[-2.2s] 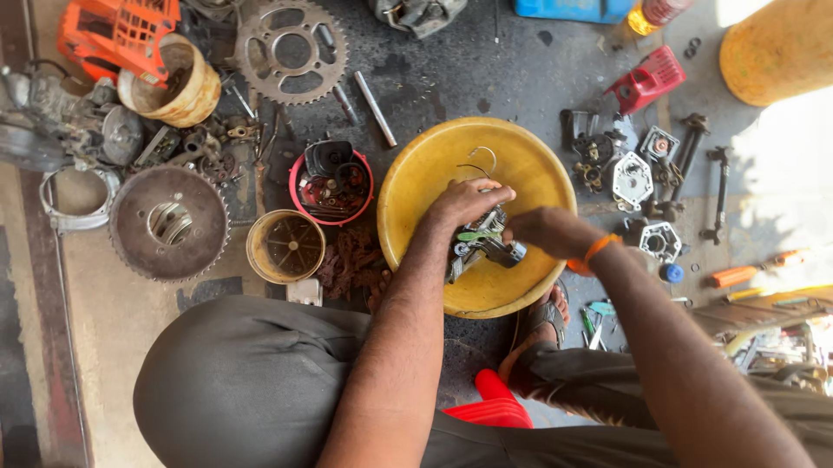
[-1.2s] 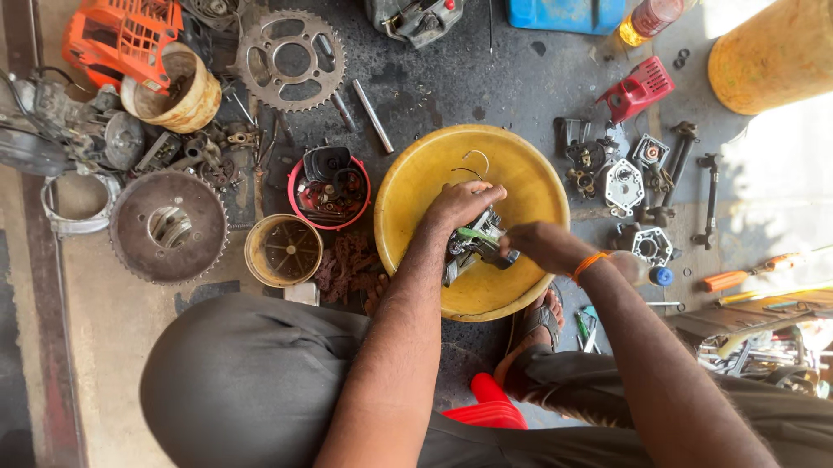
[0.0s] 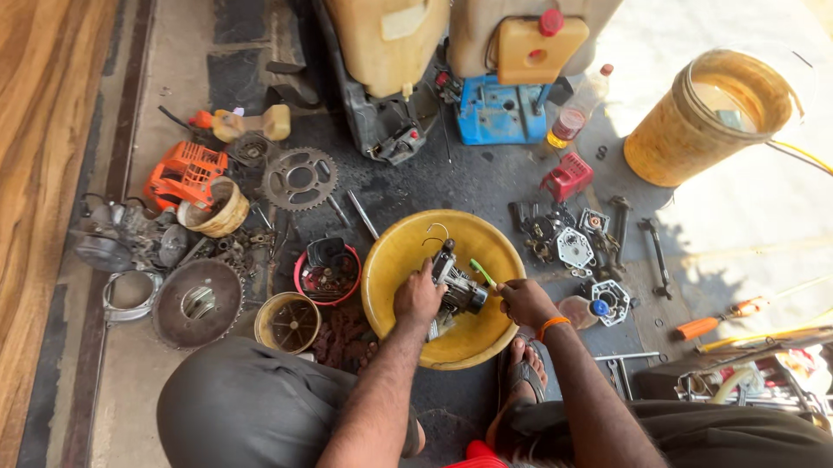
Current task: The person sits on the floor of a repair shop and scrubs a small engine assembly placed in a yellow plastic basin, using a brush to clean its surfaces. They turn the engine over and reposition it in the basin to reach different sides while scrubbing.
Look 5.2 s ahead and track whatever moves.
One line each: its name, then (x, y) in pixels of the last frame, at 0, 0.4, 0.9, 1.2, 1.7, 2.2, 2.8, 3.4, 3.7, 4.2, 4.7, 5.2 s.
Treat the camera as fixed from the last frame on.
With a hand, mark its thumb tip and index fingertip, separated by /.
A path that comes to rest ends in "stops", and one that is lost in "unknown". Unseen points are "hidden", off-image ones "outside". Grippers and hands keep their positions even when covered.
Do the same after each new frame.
green toothbrush: (487, 277) (473, 290) (471, 307) (483, 278) (476, 271) (462, 268) (466, 270) (467, 270) (487, 276) (473, 310) (466, 263) (473, 261)
left hand: (445, 287)/(428, 260) (434, 280)/(430, 253) (437, 275)/(434, 250) (440, 276)/(438, 253) (439, 280)/(441, 254) stops
right hand: (494, 284)/(490, 295) (481, 292)/(482, 295) (477, 309)/(480, 312) (498, 286)/(505, 286) (490, 276)/(494, 275) (484, 268)/(488, 268) (483, 270)/(487, 269) (484, 272)/(488, 270) (503, 281)/(506, 281) (477, 315)/(480, 317) (477, 273)/(484, 274) (480, 275)/(488, 279)

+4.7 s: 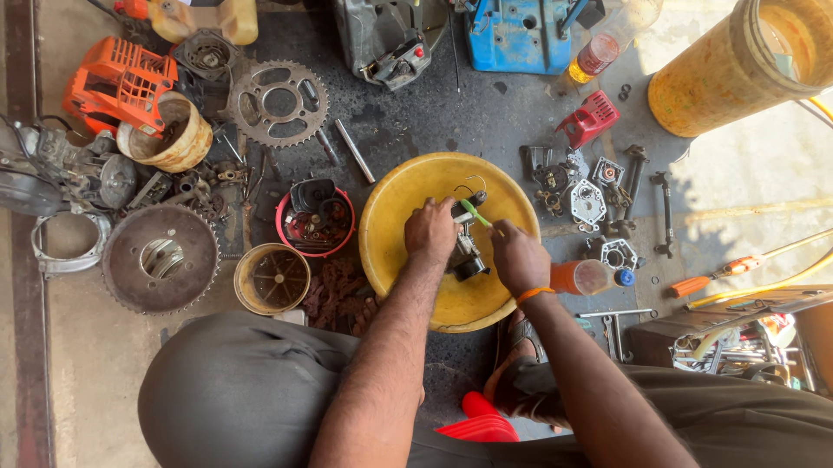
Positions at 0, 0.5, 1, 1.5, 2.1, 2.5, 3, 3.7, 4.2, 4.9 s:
green toothbrush: (479, 216) (484, 212) (479, 210) (460, 222) (487, 220) (489, 216) (477, 221) (480, 243) (494, 243) (477, 245)
left hand: (456, 227)/(446, 204) (458, 227)/(450, 201) (461, 227)/(447, 204) (455, 227)/(444, 208) (453, 231)/(448, 199) (450, 230)/(449, 199) (450, 230)/(448, 200) (428, 187)/(419, 188) (420, 191)/(423, 199) (432, 199)/(430, 195)
right hand: (492, 229)/(497, 230) (491, 229)/(499, 234) (484, 229)/(490, 231) (483, 231)/(486, 233) (503, 234)/(509, 236) (496, 227)/(486, 240) (475, 233)/(466, 247) (484, 255)/(489, 250) (503, 253)/(508, 255) (496, 251)/(498, 246)

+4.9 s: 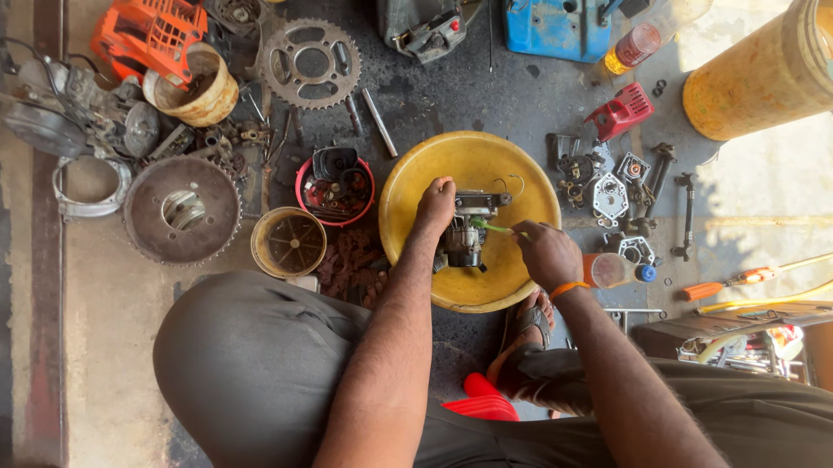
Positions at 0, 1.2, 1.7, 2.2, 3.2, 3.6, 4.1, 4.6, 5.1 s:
small metal engine assembly: (465, 229) (480, 233) (478, 242) (458, 226) (451, 232) (461, 233) (455, 235) (452, 232) (453, 228)
green toothbrush: (495, 227) (520, 229) (494, 240) (481, 244) (509, 238) (484, 251) (472, 251) stops
left hand: (453, 177)/(450, 174) (497, 186)/(468, 176) (501, 222)/(470, 204) (466, 184)/(448, 179) (469, 192)/(449, 181) (468, 191)/(450, 192) (465, 186)/(449, 190) (461, 182)/(446, 189) (458, 177)/(445, 184)
right hand: (514, 235)/(516, 231) (532, 239)/(535, 241) (503, 256)/(501, 259) (493, 262)/(493, 268) (522, 253)/(510, 266) (484, 266)/(484, 278) (483, 264)/(486, 275) stops

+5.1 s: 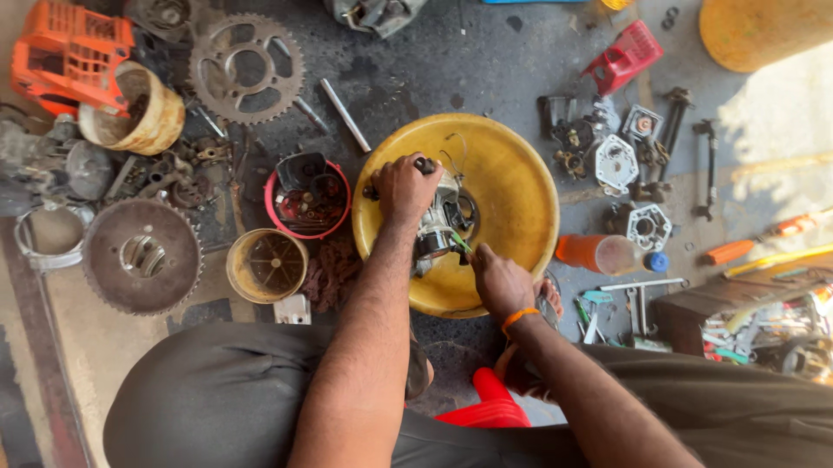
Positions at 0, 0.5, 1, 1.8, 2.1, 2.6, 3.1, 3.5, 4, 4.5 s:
small metal engine assembly: (439, 218) (439, 221) (441, 218) (442, 218) (443, 218) (440, 224) (455, 223) stops
green toothbrush: (462, 243) (462, 225) (466, 222) (466, 232) (473, 247) (479, 223) (478, 227) (476, 226) (469, 221) (468, 227)
left hand: (435, 162)/(424, 171) (440, 164)/(428, 173) (441, 163)/(426, 171) (441, 163)/(424, 164) (440, 163)/(428, 168) (438, 169)/(425, 177) (452, 172)/(438, 179) (459, 177)/(443, 179) (453, 175)/(440, 181) (460, 179)/(445, 179)
right hand: (472, 258)/(483, 262) (470, 241)/(481, 248) (472, 244)/(483, 250) (467, 243)/(478, 253) (480, 251)/(493, 258) (488, 243)/(490, 243) (487, 240)/(488, 255) (484, 245)/(493, 253) (473, 234)/(481, 242) (472, 237)/(475, 250)

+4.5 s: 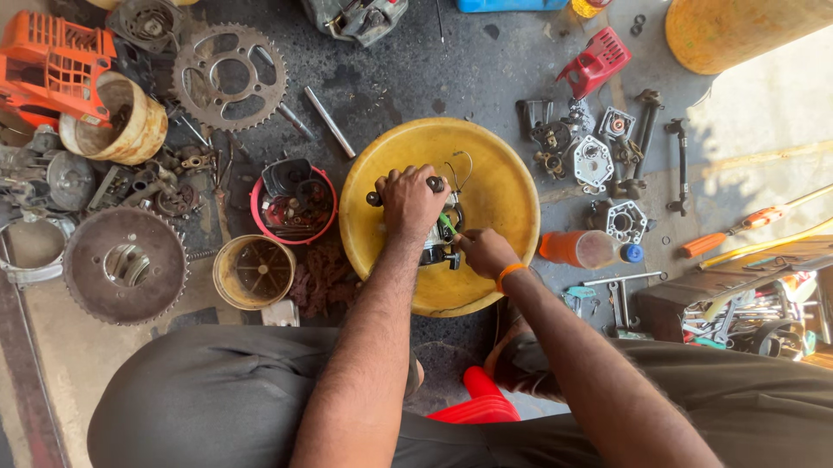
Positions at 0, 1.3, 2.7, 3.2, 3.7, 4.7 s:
small metal engine assembly: (437, 226) (429, 221) (433, 222) (441, 217) (447, 213) (458, 213)
green toothbrush: (452, 229) (462, 228) (482, 229) (472, 234) (485, 216) (490, 205)
left hand: (442, 182)/(429, 182) (433, 195)/(397, 184) (432, 180)/(398, 194) (440, 182)/(399, 189) (445, 185)/(401, 181) (453, 184)/(417, 178)
right hand: (456, 238)/(460, 251) (473, 243)/(474, 260) (493, 241)/(502, 240) (472, 247)/(478, 249) (497, 230)/(499, 239) (497, 215)/(516, 219)

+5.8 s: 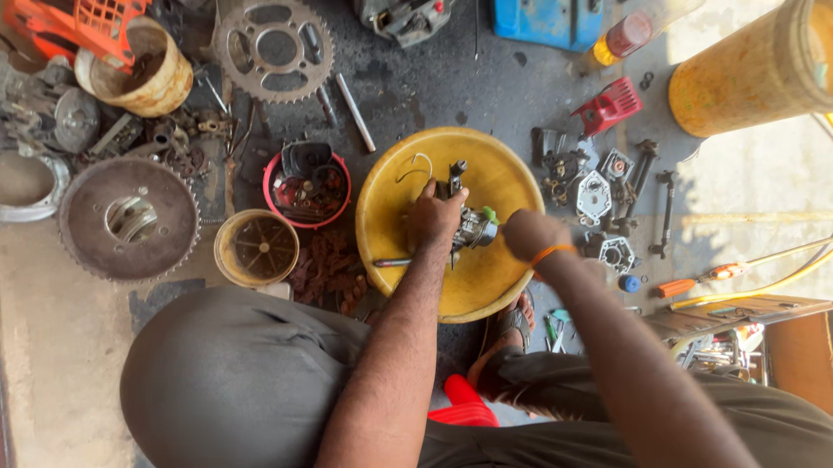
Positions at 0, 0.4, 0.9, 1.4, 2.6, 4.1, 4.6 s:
small metal engine assembly: (465, 224) (464, 223) (459, 218) (460, 212) (455, 209) (445, 208) (451, 216)
green toothbrush: (493, 218) (483, 226) (476, 233) (465, 231) (498, 243) (455, 255) (465, 270)
left hand: (467, 193)/(432, 180) (467, 191)/(432, 178) (459, 184)/(424, 176) (466, 195)/(417, 175) (465, 212)/(429, 164) (457, 201)/(430, 165) (461, 209)/(437, 175)
right hand: (501, 232)/(513, 237) (491, 244)/(496, 251) (485, 247)/(493, 254) (478, 250)/(486, 253) (506, 273)/(504, 275) (431, 281)/(435, 263) (397, 280)/(406, 257)

